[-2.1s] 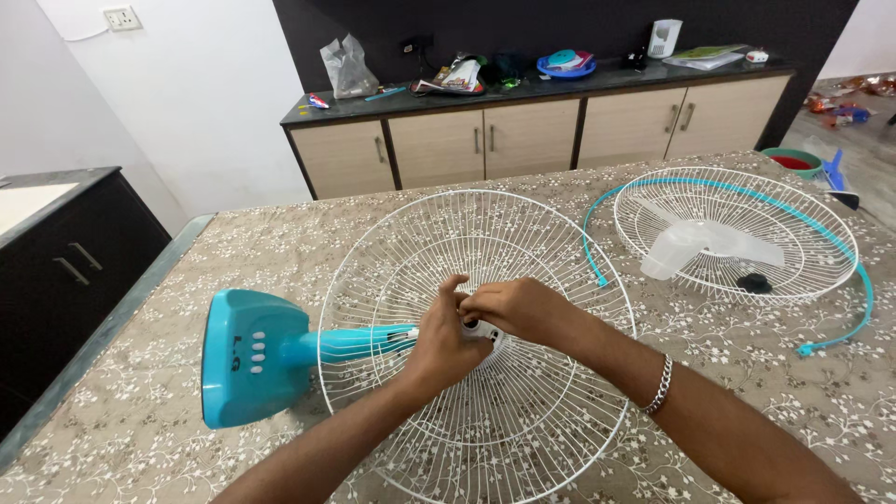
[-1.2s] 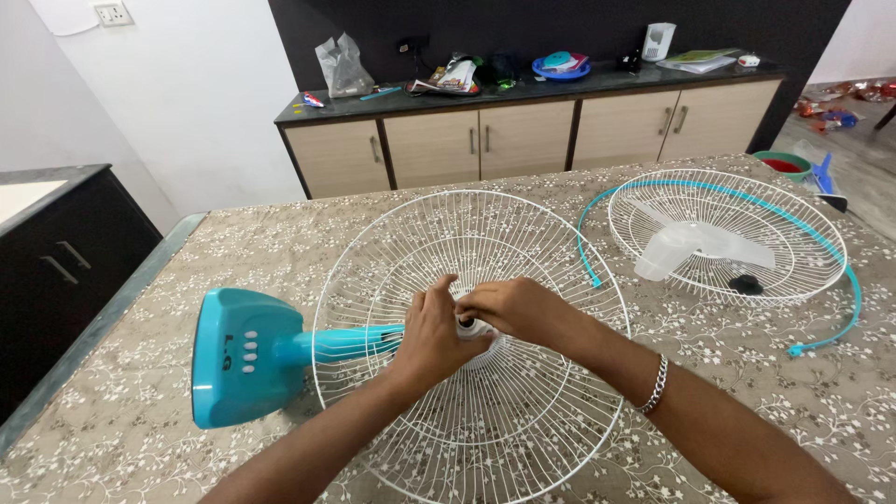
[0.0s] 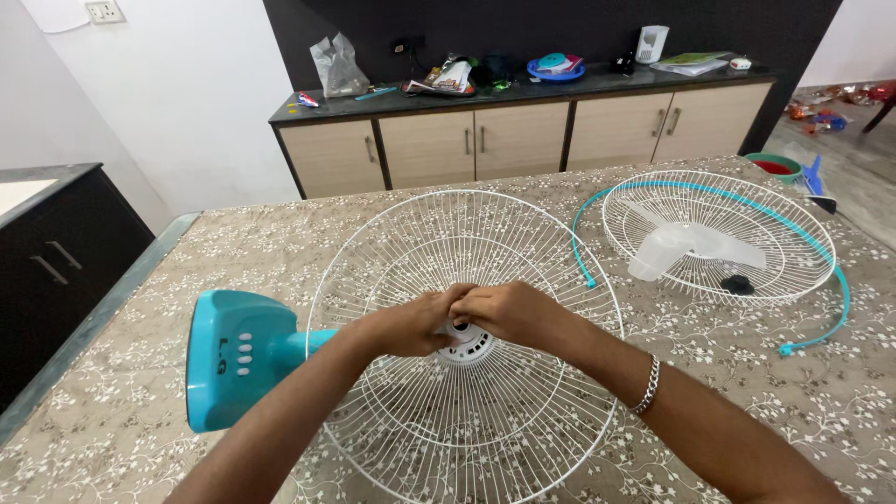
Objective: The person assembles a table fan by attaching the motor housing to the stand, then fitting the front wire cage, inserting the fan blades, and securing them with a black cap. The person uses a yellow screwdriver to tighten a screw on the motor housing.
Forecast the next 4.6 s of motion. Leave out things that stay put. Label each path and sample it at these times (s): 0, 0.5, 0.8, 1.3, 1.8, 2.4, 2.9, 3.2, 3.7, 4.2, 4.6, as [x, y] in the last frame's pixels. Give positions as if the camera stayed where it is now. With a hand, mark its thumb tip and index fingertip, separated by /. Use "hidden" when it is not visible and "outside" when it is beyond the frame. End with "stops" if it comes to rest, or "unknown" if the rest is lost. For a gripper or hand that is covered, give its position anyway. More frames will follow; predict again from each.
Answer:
left hand: [459, 348]/[477, 288] [491, 346]/[447, 282] [482, 330]/[444, 280] [480, 333]/[444, 275] [467, 352]/[474, 288] [480, 337]/[448, 279] [487, 321]/[440, 272] [481, 323]/[435, 271] [480, 330]/[444, 269] [469, 340]/[466, 277] [462, 349]/[459, 272]
right hand: [465, 323]/[458, 315] [466, 319]/[457, 309] [469, 322]/[457, 308] [466, 323]/[457, 313] [471, 323]/[462, 318] [467, 310]/[462, 301] [464, 307]/[456, 296] [460, 311]/[452, 300] stops

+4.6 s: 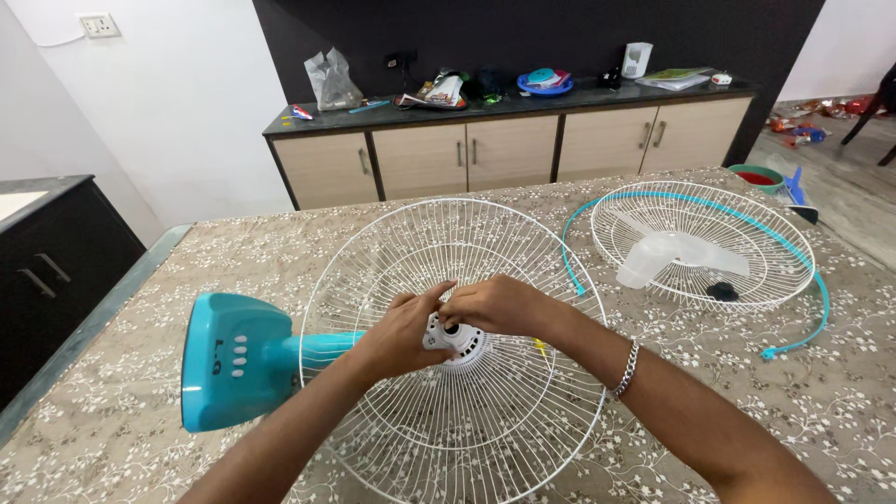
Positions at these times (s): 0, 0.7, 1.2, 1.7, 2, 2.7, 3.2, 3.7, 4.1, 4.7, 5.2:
teal table fan with white wire guard: [386, 344] [388, 341] [392, 338] [378, 298] [382, 306] [383, 301] [389, 305] stops
white plastic guard lock nut: [451, 335] [430, 317] stops
translucent three-blade fan propeller: [668, 249] [668, 249] [668, 249] [668, 249] [668, 249] [668, 249] [668, 249] [668, 249] [663, 257] [562, 142] [433, 328]
left hand: [452, 357]/[447, 280] [244, 351]/[200, 322] [238, 346]/[196, 317] [225, 330]/[178, 308] [228, 348]/[181, 332] [251, 345]/[206, 335] [255, 361]/[216, 352] [336, 340]/[304, 322] [335, 347]/[326, 327] [342, 312]/[336, 296] [416, 317]/[414, 287]
right hand: [456, 323]/[444, 315] [455, 312]/[447, 284] [578, 315]/[573, 286] [570, 280]/[554, 248] [567, 282]/[554, 254] [555, 267]/[544, 241] [565, 272]/[559, 265] [640, 278]/[680, 304] [637, 280]/[629, 282] [607, 252]/[605, 227] [564, 270]/[559, 256]

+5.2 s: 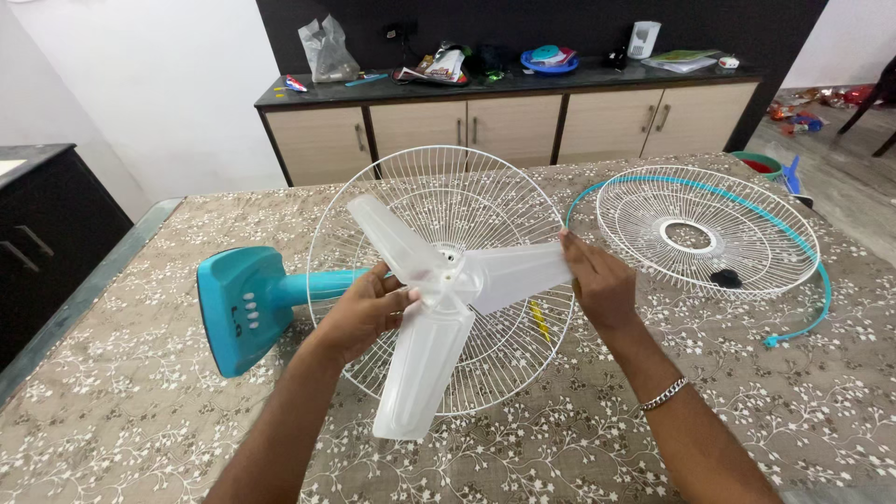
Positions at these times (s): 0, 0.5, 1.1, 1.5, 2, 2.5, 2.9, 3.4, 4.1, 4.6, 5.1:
translucent three-blade fan propeller: [448, 287] [426, 259] [453, 289] [438, 283] [440, 273] [441, 272] [444, 269] [438, 258] [438, 264] [434, 268] [428, 270]
black blade cap: [725, 279] [725, 279] [725, 279] [725, 279] [725, 279] [725, 279] [725, 279] [718, 272] [711, 265] [517, 241] [432, 268]
left hand: [417, 289]/[413, 260] [397, 270]/[400, 257] [429, 318]/[444, 308] [429, 277]/[386, 228] [433, 268]/[421, 258] [432, 271]/[417, 265] [432, 277]/[419, 251] [443, 292]/[444, 282] [425, 293]/[402, 270] [432, 304]/[416, 267] [441, 297]/[423, 254]
right hand: [565, 246]/[561, 232] [570, 228]/[545, 253] [474, 300]/[473, 253] [470, 281]/[463, 256] [470, 269]/[462, 255] [470, 273]/[458, 264] [510, 253]/[511, 245] [696, 272]/[725, 256] [703, 268]/[729, 261] [524, 266]/[529, 235] [448, 292]/[447, 258]

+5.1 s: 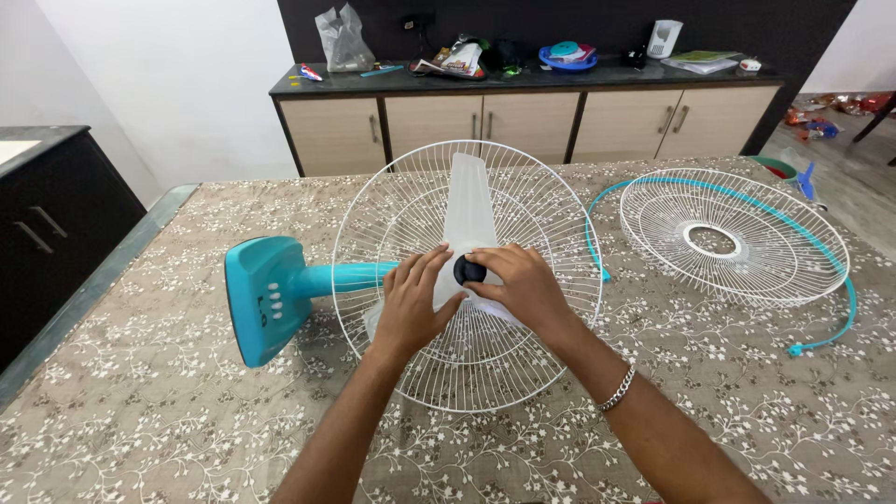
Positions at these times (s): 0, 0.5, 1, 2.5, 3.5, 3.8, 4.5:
left hand: [463, 297]/[448, 253] [460, 298]/[460, 258] [461, 290]/[449, 244] [465, 289]/[460, 261] [471, 291]/[475, 259] [470, 288]/[455, 270] [464, 290]/[459, 266]
right hand: [471, 293]/[472, 258] [470, 292]/[474, 258] [470, 294]/[479, 257] [499, 295]/[513, 257] [494, 294]/[509, 260] [492, 295]/[507, 285] [496, 281]/[505, 279]

